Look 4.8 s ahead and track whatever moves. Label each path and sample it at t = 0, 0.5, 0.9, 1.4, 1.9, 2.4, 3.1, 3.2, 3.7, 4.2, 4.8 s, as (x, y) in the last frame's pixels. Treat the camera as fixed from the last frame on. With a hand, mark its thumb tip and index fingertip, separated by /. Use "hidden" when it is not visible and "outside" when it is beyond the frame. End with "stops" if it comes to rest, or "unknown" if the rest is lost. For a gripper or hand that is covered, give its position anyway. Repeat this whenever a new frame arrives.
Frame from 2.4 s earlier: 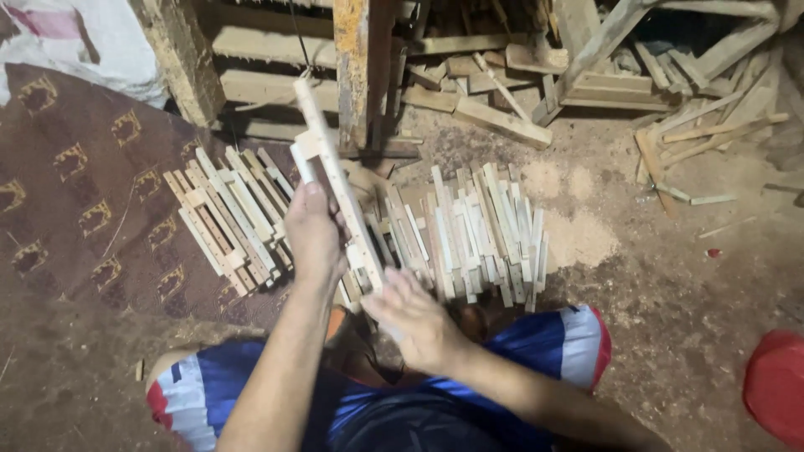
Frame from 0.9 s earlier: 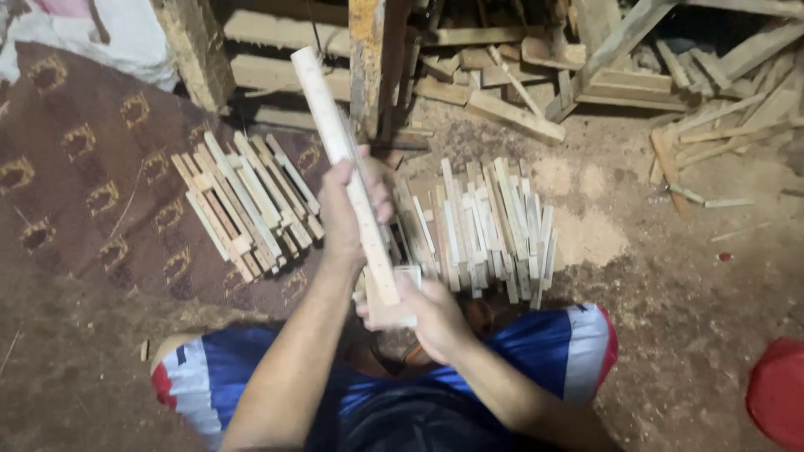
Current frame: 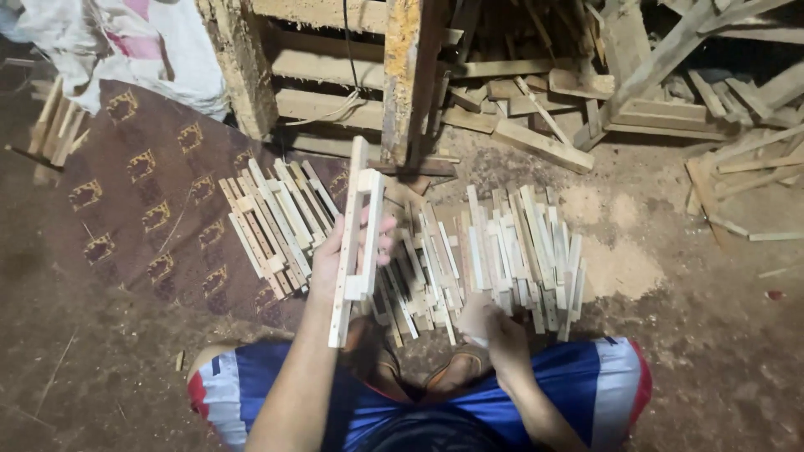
slotted wooden frame piece: (357, 239) (417, 303) (419, 311) (423, 299) (415, 316) (412, 311) (415, 292) (420, 300) (422, 259) (411, 256) (368, 221)
small sandpaper square: (476, 319) (452, 250) (461, 241) (473, 231) (485, 220) (484, 220) (466, 262) (464, 269) hidden hidden hidden
left hand: (340, 216)/(374, 205) (431, 292)/(439, 262) (433, 312)/(436, 268) (434, 314)/(437, 268) (417, 293)/(438, 298) (413, 282)/(429, 307) (404, 274)/(448, 296) (401, 261)/(445, 300) (435, 239)/(443, 246) (402, 222)/(437, 233) (347, 206)/(380, 204)
right hand: (489, 309)/(479, 308) (461, 253)/(441, 235) (460, 239)/(441, 221) (469, 237)/(450, 225) (481, 235)/(459, 220) (486, 238)/(460, 216) (451, 285)/(426, 266) (455, 278)/(434, 262) (439, 295)/(424, 291) (429, 296)/(414, 282) (425, 330)/(413, 301)

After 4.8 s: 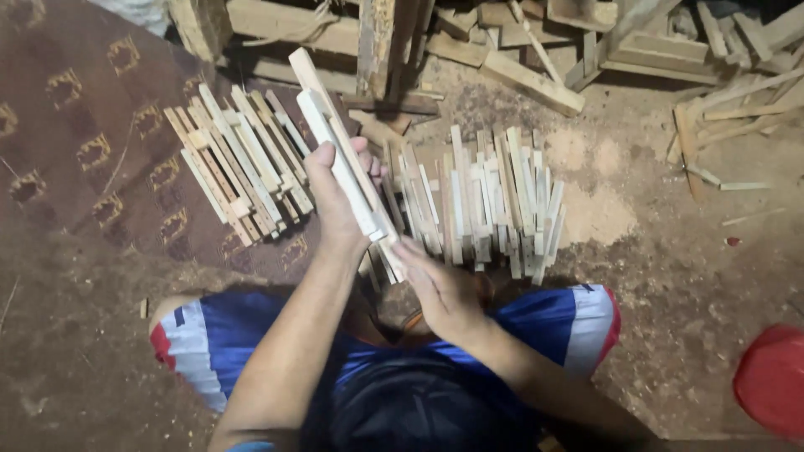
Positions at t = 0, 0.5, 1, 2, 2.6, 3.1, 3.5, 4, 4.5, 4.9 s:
slotted wooden frame piece: (345, 166) (313, 179) (435, 207) (444, 252) (430, 265) (437, 251) (445, 225) (441, 226) (453, 202) (402, 174)
small sandpaper square: hidden (371, 279) (413, 285) hidden hidden hidden (471, 170) (449, 202) (430, 231) (416, 252)
left hand: (320, 148)/(359, 146) (267, 155)/(300, 157) (373, 180)/(392, 188) (395, 211)/(405, 229) (410, 244)/(426, 237) (424, 253)/(418, 239) (415, 246)/(401, 241) (405, 247)/(397, 241) (402, 238)/(395, 222) (359, 168)/(369, 186)
right hand: (408, 285)/(396, 255) (383, 288)/(379, 258) (425, 255)/(422, 225) (459, 182)/(441, 160) (451, 196)/(439, 179) (457, 182)/(442, 160) (468, 182)/(447, 160) (451, 190)/(432, 172) (424, 213)/(412, 201) (421, 246)/(411, 235)

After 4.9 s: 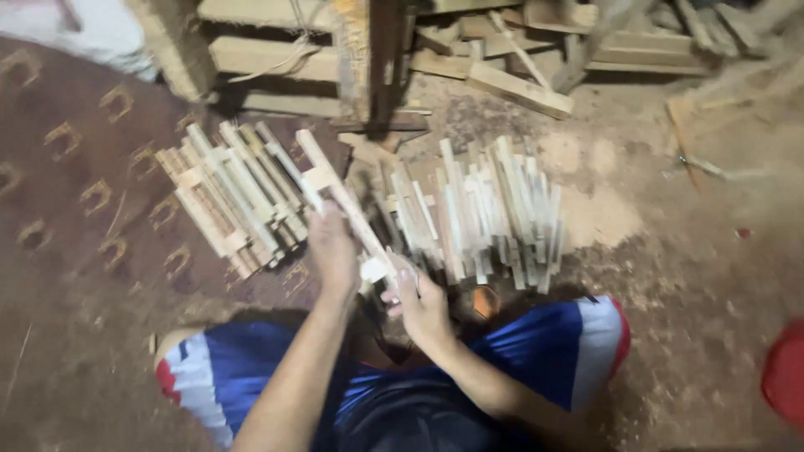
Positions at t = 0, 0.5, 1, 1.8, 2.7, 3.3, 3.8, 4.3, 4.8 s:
slotted wooden frame piece: (347, 213) (337, 170) (305, 139) (293, 142) (159, 291) stops
slotted wooden frame piece: hidden hidden hidden hidden hidden (289, 223) (300, 227) (340, 217) (357, 231)
small sandpaper square: (400, 276) (400, 252) (344, 241) (358, 227) (371, 218) (347, 226) (393, 214) (343, 293) (364, 218)
left hand: (334, 202)/(346, 218) (359, 205)/(341, 191) (304, 163)/(293, 147) (292, 176)/(290, 170) (322, 226)/(316, 223) (291, 221)/(292, 227) (330, 283)/(312, 242) (357, 321)/(341, 257) (358, 338)/(339, 264)
right hand: (403, 270)/(394, 260) (401, 251)/(397, 232) (344, 239)/(349, 245) (349, 230)/(354, 243) (363, 218)/(369, 213) (346, 234)/(361, 240) (396, 214)/(390, 209) (345, 283)/(316, 263) (357, 244)/(333, 219)

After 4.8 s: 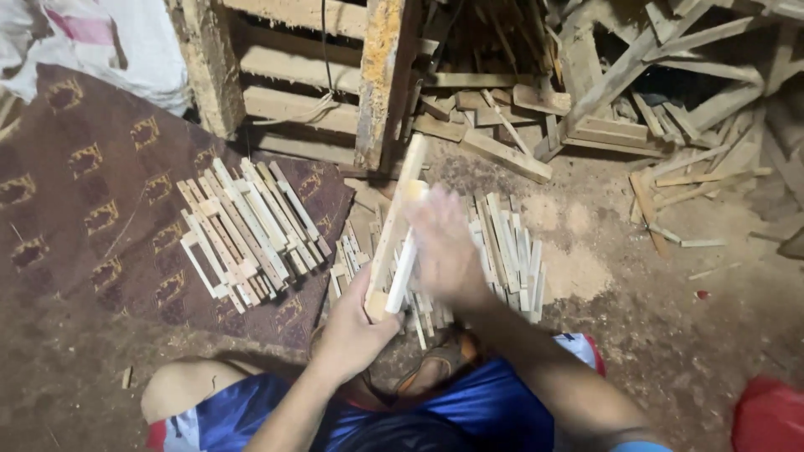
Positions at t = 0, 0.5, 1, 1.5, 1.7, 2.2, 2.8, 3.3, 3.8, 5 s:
slotted wooden frame piece: (401, 231) (410, 228) (405, 221) (412, 245) (414, 274) (413, 273) (408, 270) (416, 275) (411, 278) (323, 219)
small sandpaper square: (423, 213) (439, 222) hidden hidden hidden hidden hidden (440, 258) hidden (405, 316)
left hand: (391, 325)/(380, 259) (382, 312)/(373, 250) (386, 310)/(373, 244) (402, 333)/(402, 272) (400, 335)/(415, 296) (384, 329)/(400, 328) (385, 316)/(382, 337) (405, 336)/(413, 280) (397, 336)/(407, 295) (307, 201)/(332, 197)
right hand: (414, 234)/(397, 211) (427, 262)/(413, 243) (407, 278)/(400, 259) (412, 265)/(401, 250) (435, 243)/(428, 233) (417, 257)/(408, 242) (415, 281)/(404, 270) (433, 282)/(419, 273) (462, 253)/(453, 250) (402, 321)/(390, 298)

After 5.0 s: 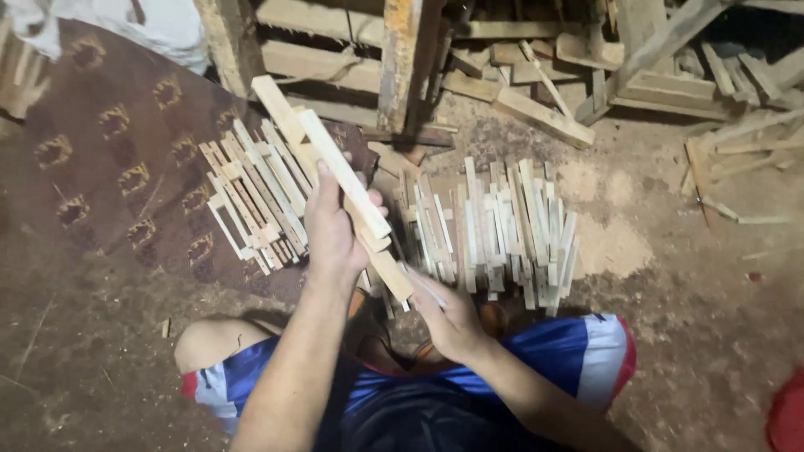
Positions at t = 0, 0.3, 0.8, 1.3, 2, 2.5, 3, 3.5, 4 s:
slotted wooden frame piece: (335, 186) (339, 189) (341, 187) (347, 185) (357, 203) (393, 221) (414, 241) (400, 227) (383, 217)
small sandpaper square: (421, 289) (414, 298) (412, 299) (401, 306) (421, 312) (417, 266) (447, 223) (416, 267) (400, 259)
left hand: (319, 166)/(345, 162) (332, 172)/(347, 176) (341, 172)/(352, 178) (319, 171)/(353, 172) (346, 197)/(370, 168) (395, 222)/(407, 219) (396, 230)/(412, 213) (397, 231)/(389, 203) (384, 208)/(384, 186)
right hand: (418, 293)/(406, 269) (413, 295)/(399, 271) (409, 309)/(395, 281) (401, 320)/(383, 295) (413, 312)/(402, 283) (414, 263)/(405, 237) (439, 224)/(435, 222) (416, 269)/(412, 236) (398, 280)/(393, 250)

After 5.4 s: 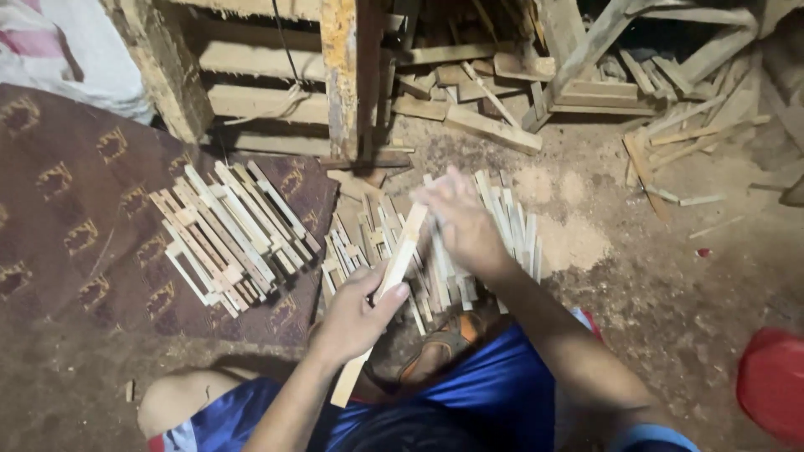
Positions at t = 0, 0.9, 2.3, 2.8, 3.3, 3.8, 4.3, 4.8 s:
slotted wooden frame piece: (383, 295) (381, 287) (400, 276) (374, 240) (393, 284) (395, 278) (363, 235) (327, 211)
small sandpaper square: (431, 201) (425, 212) hidden hidden hidden (397, 229) (359, 314) (368, 315)
left hand: (406, 293)/(395, 272) (404, 301)/(383, 264) (387, 267)/(399, 254) (365, 233)/(382, 229) (389, 278)/(418, 268) (383, 250)/(411, 291) (346, 229)/(374, 230) (307, 214)/(342, 198)
right hand: (436, 218)/(413, 197) (417, 232)/(396, 217) (408, 232)/(396, 215) (370, 338)/(353, 316) (414, 237)/(400, 222) (396, 244)/(385, 229) (368, 328)/(349, 308) (381, 328)/(362, 302)

